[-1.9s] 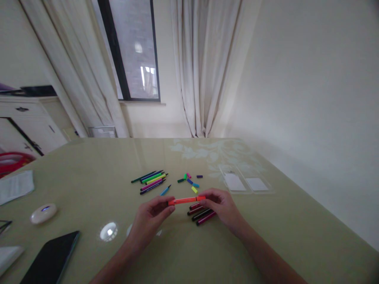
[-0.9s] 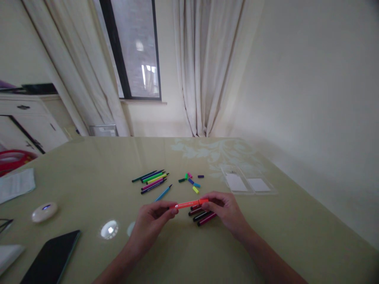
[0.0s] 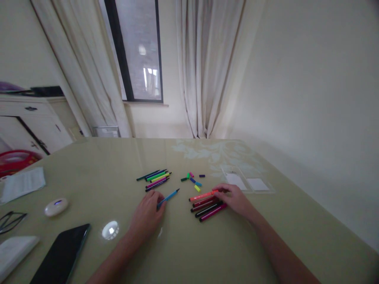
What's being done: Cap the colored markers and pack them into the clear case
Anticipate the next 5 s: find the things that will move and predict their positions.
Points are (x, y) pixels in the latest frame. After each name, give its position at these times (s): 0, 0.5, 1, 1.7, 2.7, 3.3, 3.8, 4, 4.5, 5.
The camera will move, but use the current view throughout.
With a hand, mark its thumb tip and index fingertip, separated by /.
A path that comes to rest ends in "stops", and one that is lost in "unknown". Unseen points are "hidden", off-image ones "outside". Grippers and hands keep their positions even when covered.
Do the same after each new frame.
light blue marker: (168, 198) (174, 196) (178, 188) (185, 191) (187, 194) (188, 196) (191, 197) (192, 199) stops
light blue cap: (198, 184) (197, 184) (209, 184) (206, 190) (206, 191) (205, 194) (205, 194) (206, 195) stops
left hand: (164, 201)/(163, 204) (172, 196)/(173, 195) (172, 194)/(171, 190) (175, 199)/(174, 194) (177, 200)/(177, 196) (176, 201)/(177, 197) (178, 203)/(177, 198) (179, 204)/(179, 200) stops
right hand: (214, 192)/(212, 192) (200, 185)/(196, 184) (207, 189)/(207, 183) (202, 195)/(202, 190) (203, 195)/(203, 191) (202, 198)/(202, 193) (202, 198)/(202, 194) (202, 198)/(202, 194) (204, 199)/(203, 196) (204, 200)/(203, 197)

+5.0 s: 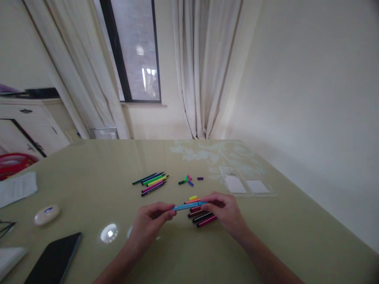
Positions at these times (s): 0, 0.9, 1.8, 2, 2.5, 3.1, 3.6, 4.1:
light blue marker: (189, 206) (195, 196) (196, 206) stops
light blue cap: (203, 204) (210, 193) hidden hidden hidden hidden hidden hidden
yellow cap: (193, 198) (193, 198) (193, 198) (193, 198) (207, 191) stops
purple marker: (154, 189) (154, 189) (158, 190) (159, 191) (166, 189) (174, 192) (177, 194) (178, 193)
left hand: (176, 211)/(175, 206) (167, 201)/(170, 199) (151, 195)/(153, 195) (152, 196)/(154, 195) (157, 194)/(158, 193) (166, 197)/(165, 194) stops
right hand: (201, 205)/(201, 202) (210, 194)/(208, 193) (196, 192)/(193, 193) (194, 191)/(193, 198) (208, 191)/(207, 190) (205, 193)/(205, 191) (206, 192)/(204, 189) (208, 192)/(206, 187)

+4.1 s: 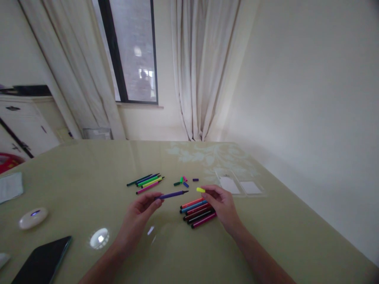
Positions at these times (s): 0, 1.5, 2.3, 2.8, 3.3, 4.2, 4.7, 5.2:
yellow cap: (201, 190) (195, 195) (194, 197) (193, 198) (192, 199) (197, 194) stops
purple marker: (173, 195) (155, 190) stops
yellow marker: (153, 182) (153, 182) (154, 182) (149, 184) (148, 185) (166, 190) (172, 198) (174, 199)
left hand: (161, 200)/(161, 195) (144, 193)/(146, 189) (127, 203)/(145, 188) (140, 192)/(143, 188) (142, 194)/(145, 192) (155, 197)/(155, 195) (164, 205)/(162, 197) (165, 206)/(164, 199)
right hand: (202, 193)/(201, 188) (198, 197)/(195, 194) (197, 198)/(194, 196) (195, 199)/(193, 197) (195, 201)/(192, 199) (198, 196)/(196, 194) stops

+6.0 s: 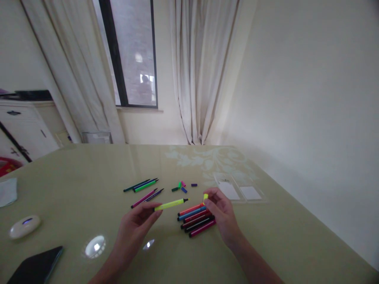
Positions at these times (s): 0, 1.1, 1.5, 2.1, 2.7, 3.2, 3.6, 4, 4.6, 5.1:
yellow cap: (205, 198) (194, 210) (195, 209) (206, 196) (201, 203) (197, 202) stops
yellow marker: (170, 204) (178, 213) (180, 215) (193, 203) (188, 207) (186, 205) stops
bright green marker: (146, 186) (146, 186) (146, 186) (146, 186) (146, 186) (144, 189) (143, 192) (153, 188) (176, 206) (178, 208)
bright green cap: (180, 185) (180, 185) (180, 185) (180, 185) (180, 185) (180, 185) (186, 183) (192, 181) (200, 204) (200, 206)
left hand: (161, 211)/(161, 205) (168, 219)/(167, 215) (171, 224)/(168, 224) (126, 194)/(131, 187) (126, 205)/(140, 193) (128, 197)/(135, 189) (132, 196)/(134, 194) (144, 195)/(143, 192) (165, 213)/(163, 205) (166, 215)/(167, 208)
right hand: (205, 199)/(205, 195) (193, 213)/(198, 213) (194, 210)/(198, 212) (205, 195)/(205, 195) (205, 199)/(200, 199) (204, 197)/(197, 195) (181, 186)/(178, 185) (191, 182)/(189, 181) (198, 206)/(198, 202) (197, 209)/(197, 204)

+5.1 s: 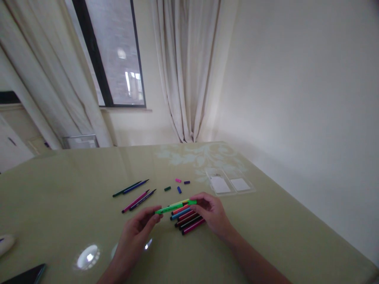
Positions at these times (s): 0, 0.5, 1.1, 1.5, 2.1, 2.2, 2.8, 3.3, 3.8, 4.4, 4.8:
bright green marker: (171, 207) (173, 210) (177, 215) (185, 207) (180, 209) stops
bright green cap: (192, 203) (191, 206) (193, 211) (200, 199) hidden hidden hidden hidden hidden hidden hidden
pink marker: (136, 201) (136, 201) (136, 201) (136, 201) (136, 200) (135, 200) (162, 207) (168, 206) (171, 208) stops
pink cap: (178, 181) (178, 181) (178, 181) (178, 181) (177, 181) (178, 180) (191, 191) (192, 190) (189, 197) (187, 202) (187, 204)
left hand: (159, 215)/(160, 208) (161, 217)/(163, 210) (163, 222)/(168, 216) (136, 201)/(137, 197) (133, 201)/(134, 202) (133, 201)/(134, 202) (156, 210)/(160, 206) (158, 216)/(162, 211) (159, 218)/(163, 212) (160, 217)/(161, 213) (161, 220)/(163, 217)
right hand: (190, 206)/(190, 201) (189, 209)/(189, 204) (190, 214)/(188, 210) (197, 201)/(196, 199) (181, 182)/(180, 185) (178, 180)/(178, 183) (190, 195)/(189, 192) (193, 193)/(192, 187) (188, 199)/(190, 195) (185, 205)/(187, 202) (186, 206)/(186, 205)

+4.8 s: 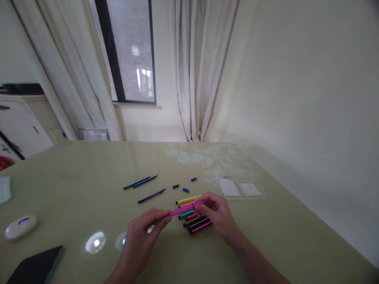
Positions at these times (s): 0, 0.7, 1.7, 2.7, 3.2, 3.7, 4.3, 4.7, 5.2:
purple marker: (152, 196) (153, 195) (163, 193) (172, 201) (166, 193) (153, 190) (150, 191) (153, 194) (153, 194)
pink marker: (183, 210) (195, 205) (188, 202) stops
pink cap: (198, 204) (208, 199) hidden hidden hidden hidden hidden hidden hidden
dark blue cap: (186, 190) (186, 190) (196, 194) (194, 199) (197, 194) stops
dark blue marker: (145, 181) (145, 181) (145, 181) (145, 181) (145, 181) (145, 181) (145, 181) (149, 180) (146, 194)
left hand: (171, 217)/(171, 215) (147, 200)/(148, 196) (156, 197)/(158, 190) (164, 206)/(165, 200) (157, 199)/(157, 194) (147, 194)/(146, 190) (142, 195)/(144, 191) (135, 188)/(142, 184) (138, 189)/(140, 189)
right hand: (195, 206)/(196, 205) (206, 198)/(206, 198) (194, 196)/(194, 194) (193, 202)/(192, 197) (196, 198)/(196, 194) (196, 197)/(194, 195) (196, 196)/(195, 194) (196, 197)/(193, 195) (196, 195)/(193, 192)

